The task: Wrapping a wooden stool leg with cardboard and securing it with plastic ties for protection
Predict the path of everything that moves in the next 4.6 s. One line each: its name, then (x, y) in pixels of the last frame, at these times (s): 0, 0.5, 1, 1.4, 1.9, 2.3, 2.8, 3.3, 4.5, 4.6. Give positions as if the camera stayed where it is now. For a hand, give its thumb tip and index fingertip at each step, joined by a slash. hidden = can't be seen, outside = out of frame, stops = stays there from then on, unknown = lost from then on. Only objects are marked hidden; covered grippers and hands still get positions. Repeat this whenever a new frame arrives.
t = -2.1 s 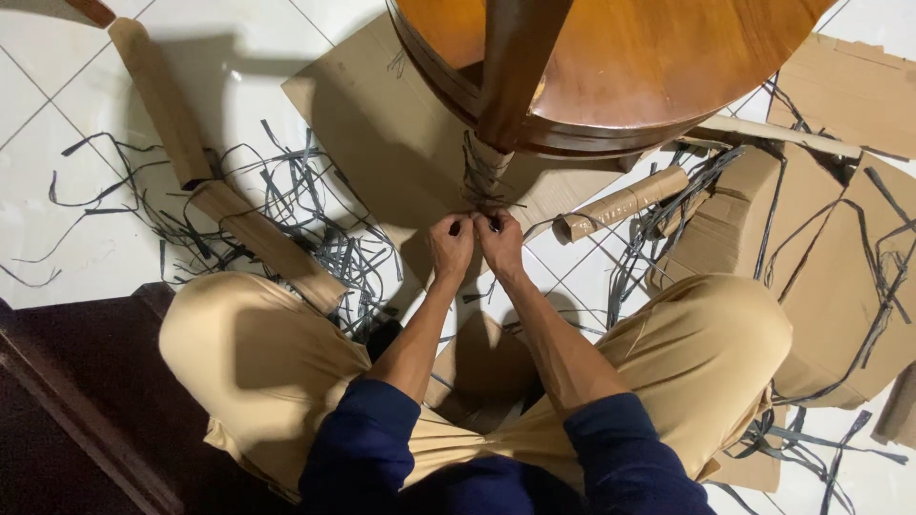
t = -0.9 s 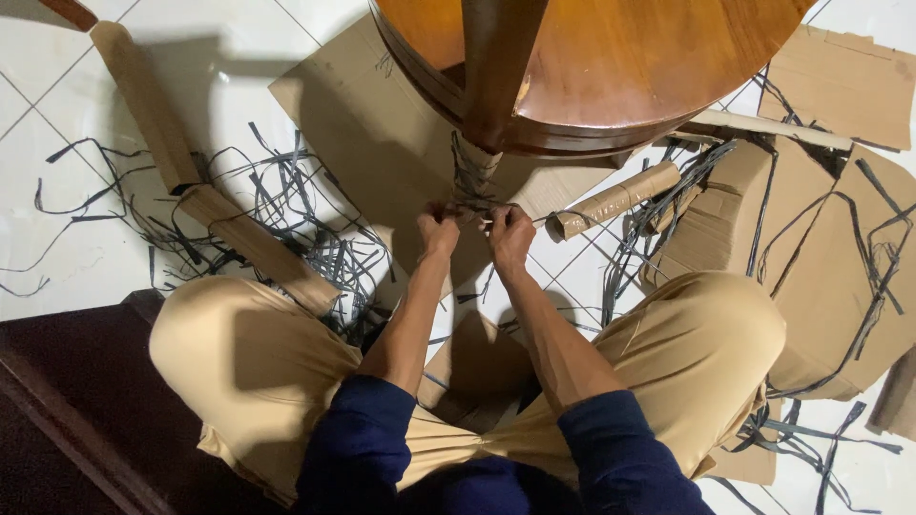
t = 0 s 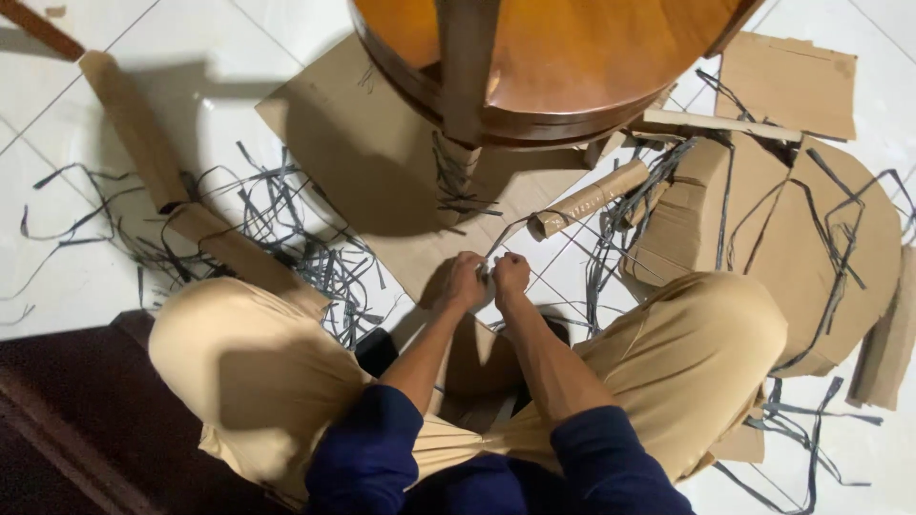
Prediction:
long black plastic tie: (497, 243) (515, 225) (523, 221) (620, 230) (594, 224) (540, 262) (486, 254) (475, 262) (490, 243) (490, 254)
short black plastic tie: hidden hidden hidden hidden hidden hidden hidden (329, 258) (389, 207) (406, 217)
left hand: (483, 276)/(488, 263) (495, 275)/(480, 250) (495, 269)/(479, 248) (557, 285)/(561, 264) (542, 295)/(545, 271) (496, 287)/(498, 272) (418, 278)/(402, 264) (369, 253)/(340, 246) (402, 205)/(381, 200) (407, 212)/(386, 209)
right hand: (505, 258)/(504, 254) (518, 272)/(523, 267) (514, 271)/(518, 267) (579, 249)/(574, 243) (561, 248)/(558, 247) (570, 281)/(568, 279) (471, 272)/(485, 260) (467, 280)/(467, 273) (477, 247)/(470, 250) (501, 252)/(491, 245)

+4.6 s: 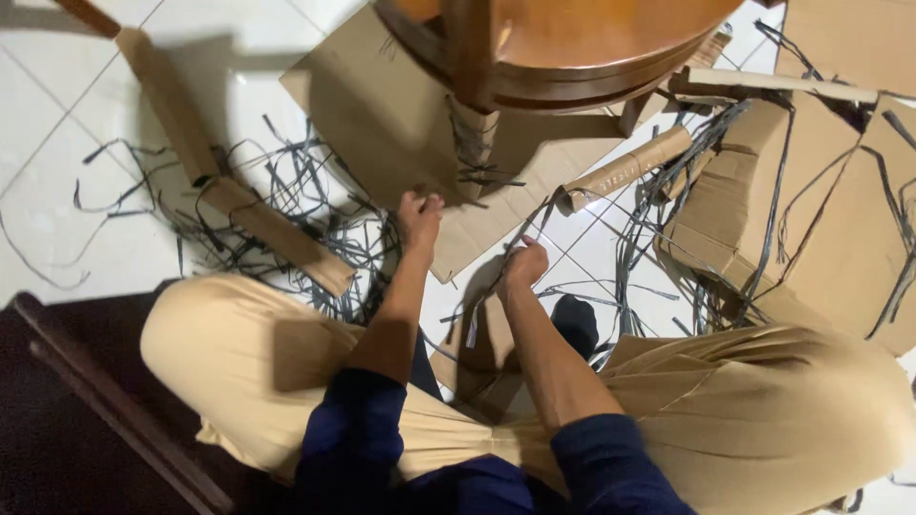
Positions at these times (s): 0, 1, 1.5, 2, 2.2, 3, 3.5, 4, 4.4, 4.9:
long black plastic tie: (515, 240) (546, 226) stops
short black plastic tie: (434, 202) (467, 228) (464, 220) (469, 226) (467, 226) (463, 227) (469, 223) (468, 232) (476, 225) (469, 221)
left hand: (433, 196)/(414, 193) (442, 226)/(437, 228) (451, 215)/(437, 214) (468, 237)/(465, 242) (466, 246)/(471, 243) (444, 229)/(448, 228) (460, 209)/(464, 218) (457, 213)/(456, 219) (463, 218)/(466, 221) (461, 223)/(459, 221)
right hand: (529, 239)/(520, 231) (482, 229)/(483, 228) (486, 227)/(481, 230) (481, 233)/(469, 230) (468, 225)/(466, 226) (469, 224)/(464, 227) (470, 224)/(465, 228) (473, 233)/(471, 241) (485, 218)/(489, 227) (481, 223)/(477, 224)

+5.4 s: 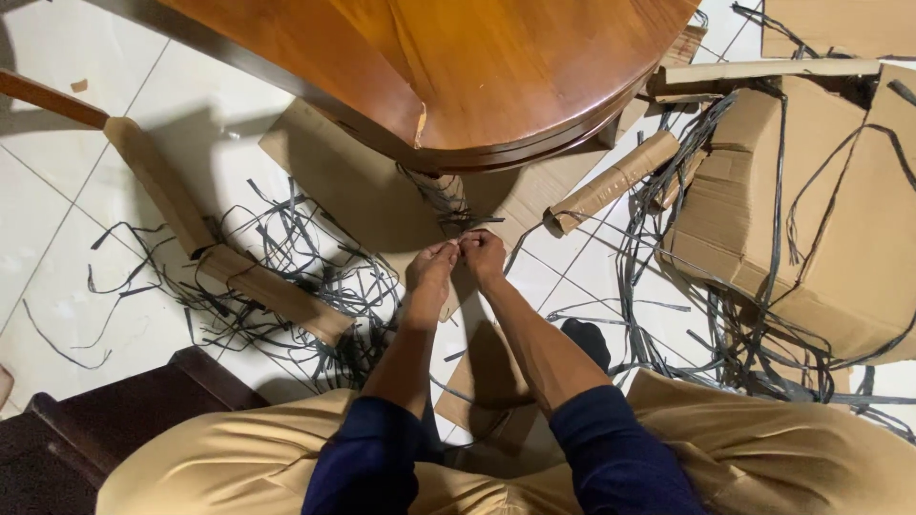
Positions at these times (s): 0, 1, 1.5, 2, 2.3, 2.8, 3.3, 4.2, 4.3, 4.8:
left hand: (455, 241)/(450, 243) (452, 249)/(453, 249) (449, 248)/(448, 249) (432, 257)/(426, 260) (431, 259)/(428, 259) (448, 246)/(433, 250) (452, 248)/(437, 254) (447, 246)/(436, 252) (448, 244)/(436, 251) (452, 246)/(428, 257)
right hand: (465, 242)/(463, 238) (464, 237)/(465, 239) (477, 235)/(474, 241) (492, 229)/(488, 231) (496, 231)/(491, 223) (503, 224)/(501, 220) (468, 244)/(466, 250) (455, 254)/(448, 258) (450, 257)/(451, 264) (462, 255)/(468, 262)

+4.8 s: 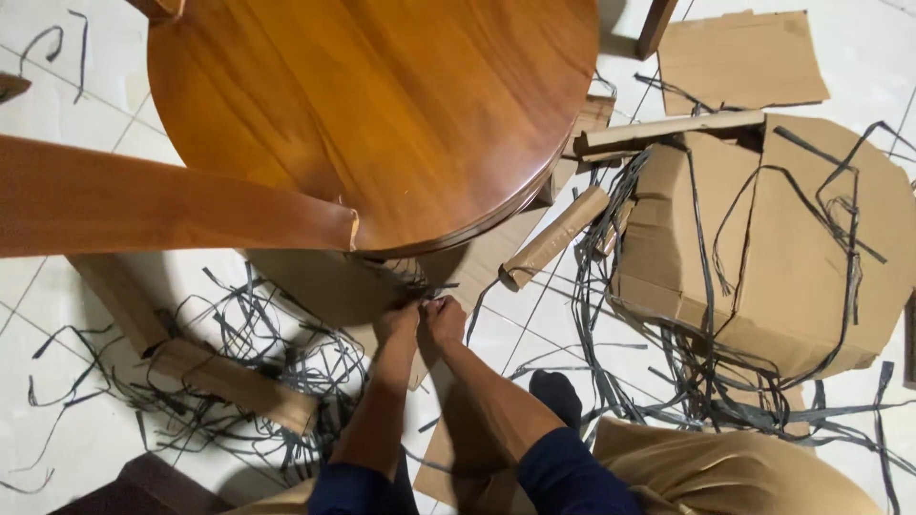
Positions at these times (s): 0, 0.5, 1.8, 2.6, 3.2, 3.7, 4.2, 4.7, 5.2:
round wooden chair: (375, 93) (375, 93) (375, 93) (375, 93) (408, 48) (337, 85) (274, 127) (257, 173) (255, 179)
short black plastic tie: (425, 302) (429, 298) (430, 286) (403, 326) (403, 326) (403, 326) hidden hidden hidden
left hand: (418, 295)/(396, 308) (421, 304)/(406, 313) (408, 297)/(412, 307) (255, 210)/(217, 190) (360, 182)/(315, 173) (193, 188)/(128, 146) (86, 205)/(51, 193) (128, 233)/(56, 242) (127, 180)/(67, 188)
right hand: (429, 302)/(437, 308) (437, 298)/(435, 305) (442, 280)/(444, 281) (581, 96)/(581, 110) (601, 12)/(585, 13) (487, 125)/(476, 133) (404, 253)/(409, 238) (438, 169)/(433, 140) (422, 138)/(414, 114)

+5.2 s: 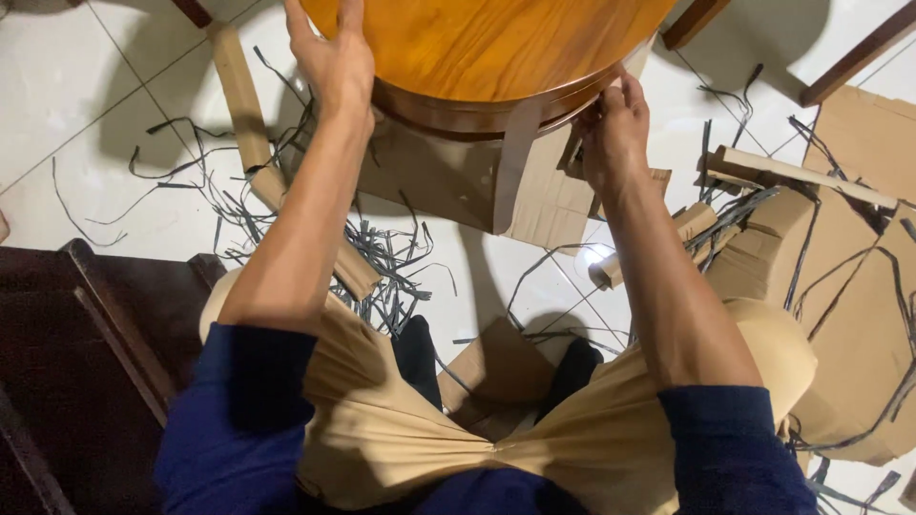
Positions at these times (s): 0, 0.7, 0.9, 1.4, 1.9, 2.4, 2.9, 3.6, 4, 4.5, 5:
round wooden chair: (479, 43) (464, 63) stops
corrugated cardboard sleeve: (580, 146) (580, 146) (580, 146) (580, 146) (580, 146) (625, 135) (729, 163) (538, 223) (521, 240) (495, 212) (474, 196)
short black plastic tie: hidden hidden (403, 221) (454, 244) (476, 239) (509, 276) (501, 253) (491, 222) hidden hidden hidden
left hand: outside (398, 190)/(391, 189) (446, 244)/(423, 236) (452, 242)/(449, 260) (464, 247)/(467, 251) (519, 278)/(524, 266) (607, 265)/(625, 191) (500, 242)/(493, 217) (507, 241)/(500, 214) (483, 216)/(466, 192) (466, 183)/(434, 179)
right hand: (610, 82)/(606, 60) (568, 174)/(567, 165) (538, 232)/(531, 219) (496, 251)/(498, 244) (553, 220)/(554, 203) (578, 218)/(598, 199) (700, 190)/(709, 183) (524, 226)/(544, 210) (529, 230)/(555, 214) (512, 219)/(531, 180) (491, 205)/(527, 130)

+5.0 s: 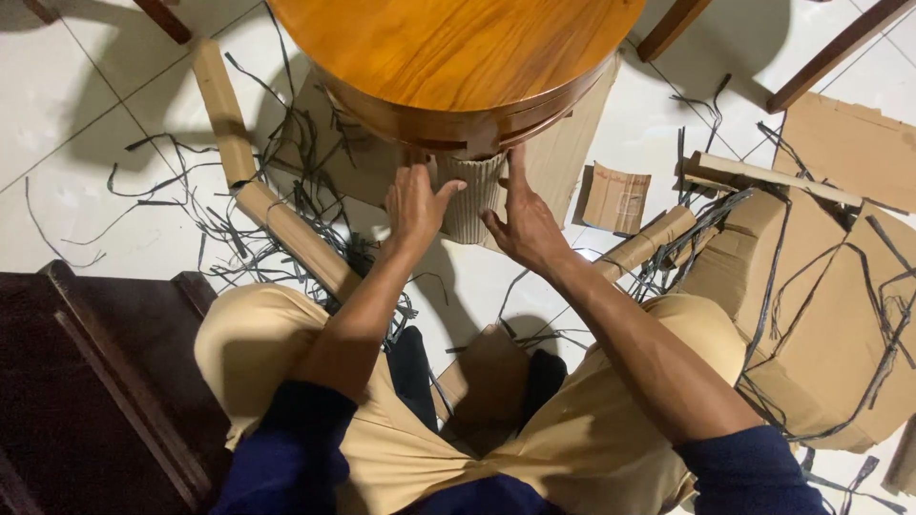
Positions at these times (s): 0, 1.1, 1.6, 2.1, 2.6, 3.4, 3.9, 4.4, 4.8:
short black plastic tie: hidden hidden (439, 195) (453, 196) (453, 192) (493, 189) stops
left hand: (460, 188)/(428, 184) (480, 201)/(455, 204) (468, 196)/(441, 199) (473, 196)/(445, 179) (473, 202)/(452, 189) (485, 203)/(457, 180) (486, 200)/(462, 193) (486, 187)/(455, 212) (492, 201)/(458, 194)
right hand: (486, 208)/(520, 134) (480, 194)/(499, 181) (486, 201)/(501, 181) (479, 191)/(495, 179) (487, 192)/(497, 178) (494, 186)/(497, 178) (492, 181)/(489, 166) (488, 180)/(502, 142) (493, 184)/(488, 168)

